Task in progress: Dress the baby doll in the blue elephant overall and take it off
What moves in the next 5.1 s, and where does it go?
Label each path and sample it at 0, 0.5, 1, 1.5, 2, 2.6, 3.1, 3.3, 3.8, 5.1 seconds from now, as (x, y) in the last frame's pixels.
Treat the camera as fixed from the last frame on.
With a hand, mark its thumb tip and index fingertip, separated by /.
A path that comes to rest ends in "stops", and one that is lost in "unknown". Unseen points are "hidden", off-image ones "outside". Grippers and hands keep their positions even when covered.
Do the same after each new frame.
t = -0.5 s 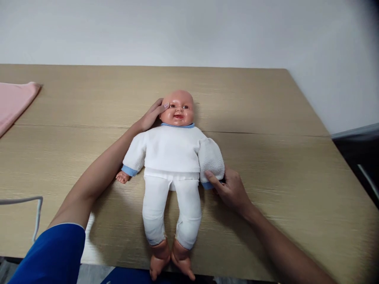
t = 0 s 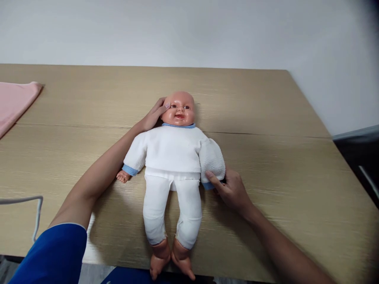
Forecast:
blue elephant overall: hidden hidden hidden (200, 275) (200, 275) (200, 275) (198, 276) outside hidden hidden
left hand: (169, 102)/(171, 103) (169, 103)/(171, 102) (166, 104)/(166, 101) (184, 159)/(174, 155) (172, 283)/(170, 281) (177, 233)/(172, 222) (171, 237)/(171, 236) (179, 265)/(178, 256) outside outside
right hand: (206, 171)/(211, 176) (206, 171)/(212, 177) (212, 167)/(217, 156) (255, 181)/(246, 174) (202, 269)/(200, 264) (203, 246)/(204, 236) (212, 244)/(213, 241) (209, 267)/(210, 263) outside outside

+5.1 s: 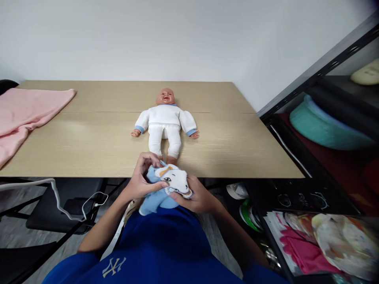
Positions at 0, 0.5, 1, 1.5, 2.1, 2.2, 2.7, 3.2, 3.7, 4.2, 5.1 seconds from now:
blue elephant overall: (166, 189) (169, 193) (168, 191) (168, 174) (164, 184) (164, 184) (163, 177) (165, 178) (161, 165) (162, 165) (165, 154)
left hand: (167, 186)/(156, 164) (162, 196)/(163, 166) (161, 184)/(166, 174) (159, 177)/(161, 170) (150, 199)/(160, 182) (148, 202)/(160, 184) (152, 172)/(158, 173) (157, 172)/(162, 178) (155, 166)/(156, 162) (155, 167)/(151, 161) (159, 163)/(157, 146)
right hand: (169, 195)/(164, 184) (175, 183)/(165, 170) (178, 186)/(170, 169) (181, 165)/(175, 160) (169, 178)/(162, 169) (166, 183)/(158, 170) (167, 185)/(154, 169) (177, 195)/(157, 176) (163, 164)/(162, 162) (165, 159)/(162, 155) (169, 160)/(163, 148)

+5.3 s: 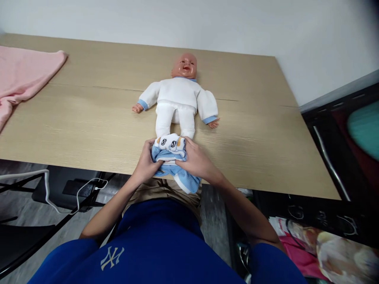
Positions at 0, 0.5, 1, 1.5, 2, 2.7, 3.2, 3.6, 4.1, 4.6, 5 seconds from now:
blue elephant overall: (172, 159) (175, 156) (175, 153) (177, 146) (183, 145) (189, 148) (193, 152) (194, 147) (197, 144) (194, 155) (194, 158)
left hand: (164, 160)/(159, 141) (164, 150)/(160, 137) (161, 149)/(161, 137) (163, 145)/(160, 136) (163, 137)/(158, 130) (187, 145)/(186, 137) (185, 151)/(187, 146) (187, 147)/(190, 144) (199, 153)/(198, 144) (188, 156)/(186, 147) (187, 155)/(188, 142)
right hand: (176, 159)/(172, 144) (175, 153)/(171, 141) (174, 153)/(171, 147) (176, 149)/(170, 137) (195, 139)/(185, 124) (206, 143)/(201, 143) (213, 157)/(202, 153) (212, 158)/(195, 153) (200, 147)/(196, 136) (201, 162)/(206, 153) (204, 161)/(206, 157)

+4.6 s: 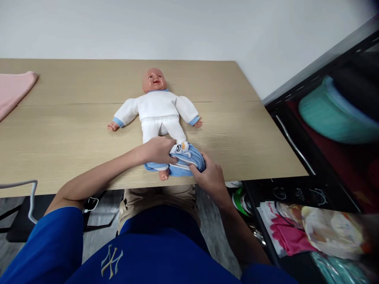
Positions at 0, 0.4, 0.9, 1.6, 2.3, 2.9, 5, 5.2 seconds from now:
blue elephant overall: (181, 159) (181, 161) (178, 161) (176, 158) (176, 152) (173, 150) (159, 129) (158, 132)
left hand: (175, 161)/(172, 152) (174, 159)/(173, 147) (177, 156)/(178, 142) (178, 157)/(180, 142) (186, 159)/(179, 148) (163, 155)/(155, 150) (136, 111)/(139, 116) (137, 114)/(135, 118)
right hand: (188, 164)/(191, 154) (190, 163)/(192, 158) (185, 165)/(188, 156) (186, 160)/(194, 144) (192, 145)/(191, 143) (184, 127)/(184, 131) (178, 114)/(179, 117) (176, 118)/(180, 122)

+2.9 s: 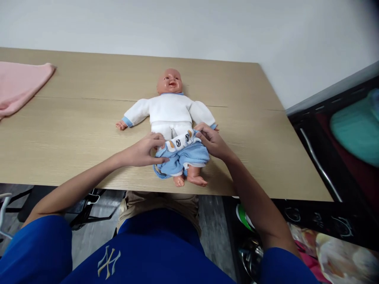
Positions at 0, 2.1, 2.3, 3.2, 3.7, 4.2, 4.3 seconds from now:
baby doll in white clothes: (171, 119) (168, 120) (167, 122) (170, 120) (167, 122) (172, 127) (172, 126)
blue elephant overall: (181, 155) (168, 131) (167, 134) (171, 131) (168, 133) stops
left hand: (169, 160)/(162, 154) (147, 111)/(148, 116) (147, 114)/(144, 117) (143, 108)/(141, 115) (140, 105)/(140, 112) (142, 109)/(142, 112) (141, 109)/(143, 113)
right hand: (195, 133)/(194, 136) (189, 118)/(190, 120) (187, 122)/(191, 125) (194, 110)/(195, 119) (189, 109)/(191, 102) (140, 111)/(130, 110) (136, 110)/(130, 108)

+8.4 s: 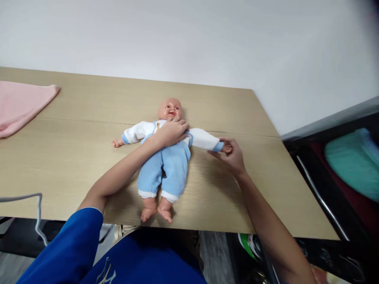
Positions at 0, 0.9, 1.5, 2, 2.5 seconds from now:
left hand: (187, 136)/(188, 133) (189, 137)/(192, 132) (184, 131)/(182, 131) (181, 126)/(183, 121) (175, 126)/(181, 120)
right hand: (208, 150)/(216, 140) (187, 146)/(187, 132) (195, 134)/(193, 138) unknown

